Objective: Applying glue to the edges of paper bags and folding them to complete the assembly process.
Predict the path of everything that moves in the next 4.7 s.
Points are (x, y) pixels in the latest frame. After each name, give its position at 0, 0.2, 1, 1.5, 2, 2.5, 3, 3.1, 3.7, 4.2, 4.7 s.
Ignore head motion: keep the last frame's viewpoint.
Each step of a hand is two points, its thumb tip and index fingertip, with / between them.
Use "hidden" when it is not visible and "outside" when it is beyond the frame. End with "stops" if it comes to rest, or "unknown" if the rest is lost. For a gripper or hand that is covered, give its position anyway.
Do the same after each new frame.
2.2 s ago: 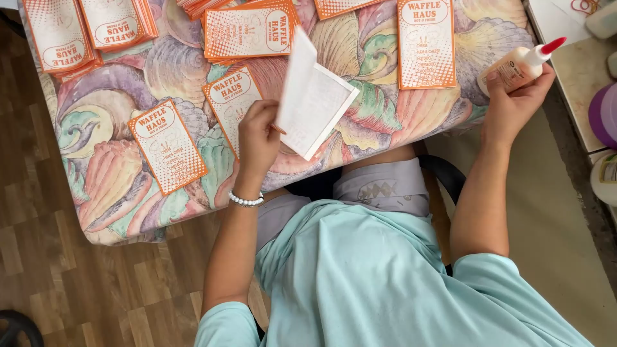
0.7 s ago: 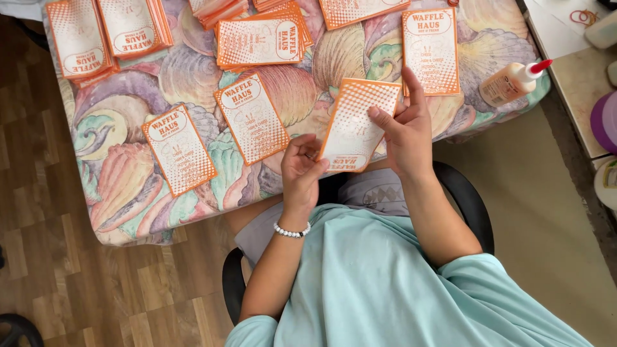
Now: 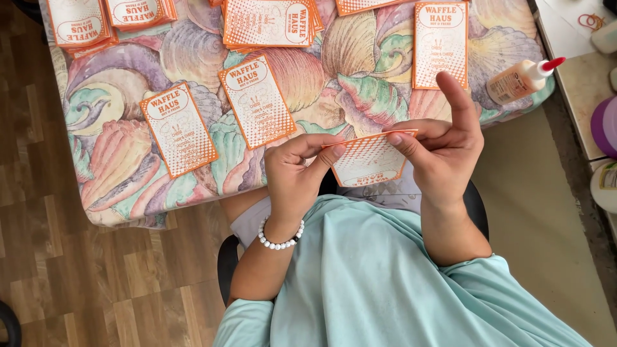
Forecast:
orange and white Waffle Haus paper bag: (369, 159) (370, 162) (364, 165) (364, 160) (367, 151) (354, 164) (350, 148) (350, 151) (364, 147) stops
left hand: (341, 144)/(339, 140) (338, 147)/(336, 143) (361, 156)/(334, 112) (348, 146)/(314, 103) (341, 150)/(316, 116) (332, 155)/(304, 116) (312, 140)/(292, 120) (313, 146)/(291, 119) (314, 140)/(312, 138) (302, 144)/(300, 143) (298, 141)/(294, 140)
right hand: (390, 135)/(445, 78) (391, 136)/(446, 76) (385, 138)/(432, 86) (388, 136)/(437, 83) (367, 167)/(420, 101) (388, 142)/(434, 85) (364, 143)/(371, 116) (362, 143)/(368, 103) (393, 147)/(420, 81) (409, 125)/(443, 78) (410, 131)/(453, 67)

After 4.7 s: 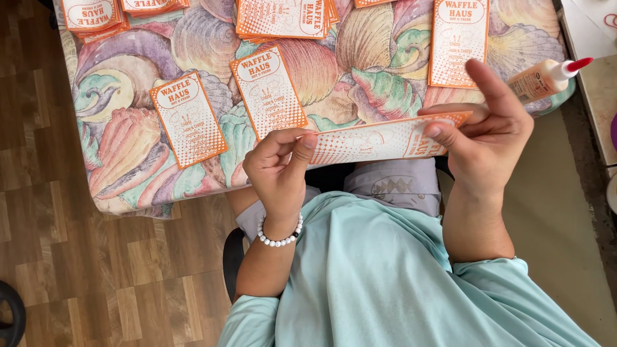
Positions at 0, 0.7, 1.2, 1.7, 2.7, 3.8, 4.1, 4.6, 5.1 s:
orange and white Waffle Haus paper bag: (380, 141) (380, 135) (384, 133) (377, 131) (367, 143) (364, 151) (365, 149) stops
left hand: (312, 135)/(307, 134) (303, 133)/(309, 124) (327, 131)/(324, 134) (321, 131)/(319, 134) (322, 139)/(322, 143) (321, 145)/(321, 148) (310, 142)/(314, 144) (334, 140)/(304, 106) (327, 142)/(307, 118)
right hand: (426, 129)/(474, 63) (446, 107)/(491, 53) (448, 101)/(495, 46) (435, 93)/(483, 40) (424, 110)/(463, 56) (391, 131)/(398, 135) (408, 124)/(430, 85) (405, 131)/(439, 77) (403, 123)/(437, 74)

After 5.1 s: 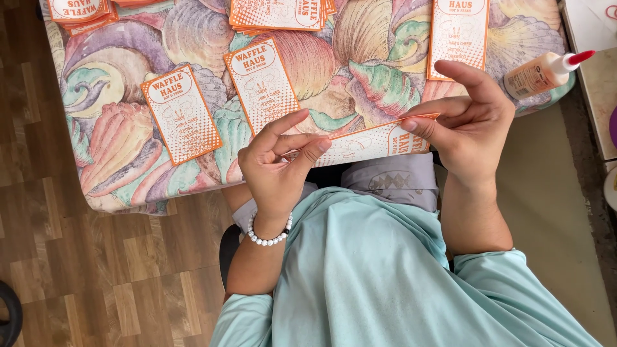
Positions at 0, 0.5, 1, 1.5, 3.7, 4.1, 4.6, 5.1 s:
orange and white Waffle Haus paper bag: (368, 144) (333, 101) (340, 80) (468, 39) stops
orange and white Waffle Haus paper bag: (262, 86) (262, 86) (262, 86) (262, 86) (341, 77) (367, 78) (376, 76) (356, 79)
left hand: (326, 139)/(305, 113) (276, 112)/(262, 108) (299, 107)/(299, 105) (289, 113)/(269, 93) (344, 113)/(340, 109) (364, 108)/(360, 105) (352, 108)/(345, 102) (340, 139)/(334, 108)
right hand: (403, 119)/(439, 68) (425, 104)/(419, 83) (342, 127)/(357, 105) (501, 40)/(496, 32) unknown

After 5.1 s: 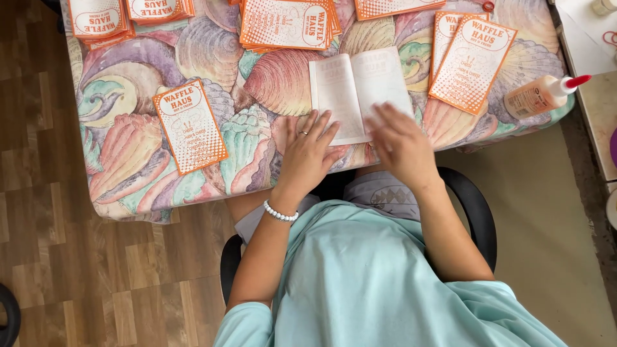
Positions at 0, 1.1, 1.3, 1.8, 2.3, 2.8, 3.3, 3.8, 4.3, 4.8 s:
white glue bottle with red nozzle: (537, 97) (545, 80) (543, 72) (538, 63) (448, 116) (367, 126) stops
left hand: (344, 153)/(339, 123) (330, 152)/(332, 141) (329, 151)/(332, 145) (325, 147)/(322, 141) (331, 150)/(322, 144) (333, 152)/(330, 144) (333, 152)/(324, 147) (329, 149)/(324, 141) (325, 148)/(320, 148) (321, 147)/(318, 148)
right hand: (376, 133)/(371, 115) (504, 80)/(582, 86) (518, 64)/(577, 69) (538, 83)/(551, 85) (464, 110)/(482, 123) (362, 95)/(362, 107) stops

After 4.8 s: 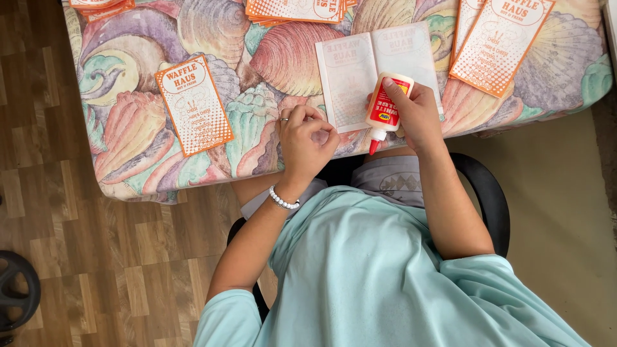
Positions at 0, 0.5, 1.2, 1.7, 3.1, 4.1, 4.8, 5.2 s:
white glue bottle with red nozzle: (388, 105) (389, 105) (509, 61) (360, 113) (346, 110) (350, 113) (362, 114) (381, 110)
left hand: (333, 130)/(330, 132) (331, 131)/(327, 131) (324, 132)/(332, 120) (326, 134)/(334, 119) (326, 135)/(330, 126) (326, 134)/(333, 124) (325, 134)/(334, 119) (323, 135)/(334, 118)
right hand: (377, 76)/(374, 87) (376, 79)/(374, 89) (519, 58)/(512, 48) (344, 119)/(362, 96) (331, 119)/(348, 99) (336, 117)/(355, 102) (342, 116)/(364, 100) (363, 112)/(386, 97)

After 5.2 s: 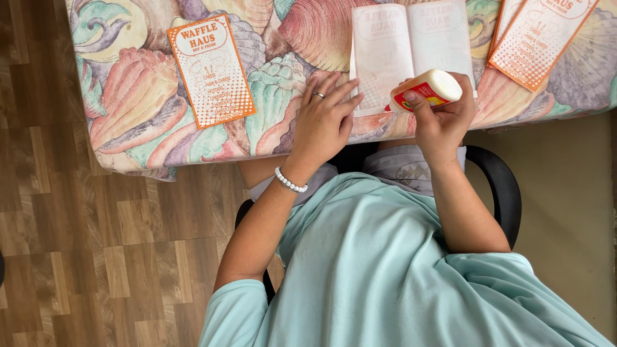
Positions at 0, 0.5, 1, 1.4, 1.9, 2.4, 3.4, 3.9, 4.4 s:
white glue bottle with red nozzle: (424, 92) (449, 88) (475, 84) (502, 81) (528, 82) (594, 90) (512, 86) (403, 75) (398, 74)
left hand: (349, 115)/(362, 98) (349, 114)/(362, 99) (347, 111)/(363, 98) (347, 111)/(362, 98) (347, 112)/(362, 99) (335, 106)/(351, 90) (357, 115)/(356, 102) (358, 117)/(361, 82) (356, 118)/(357, 78)
right hand: (404, 92)/(431, 78) (431, 87)/(459, 76) (458, 78)/(486, 76) (489, 74)/(519, 74) (519, 72)/(558, 70) (616, 82)/(602, 69) (523, 72)/(520, 64) (385, 72)/(404, 61) (380, 71)/(399, 60)

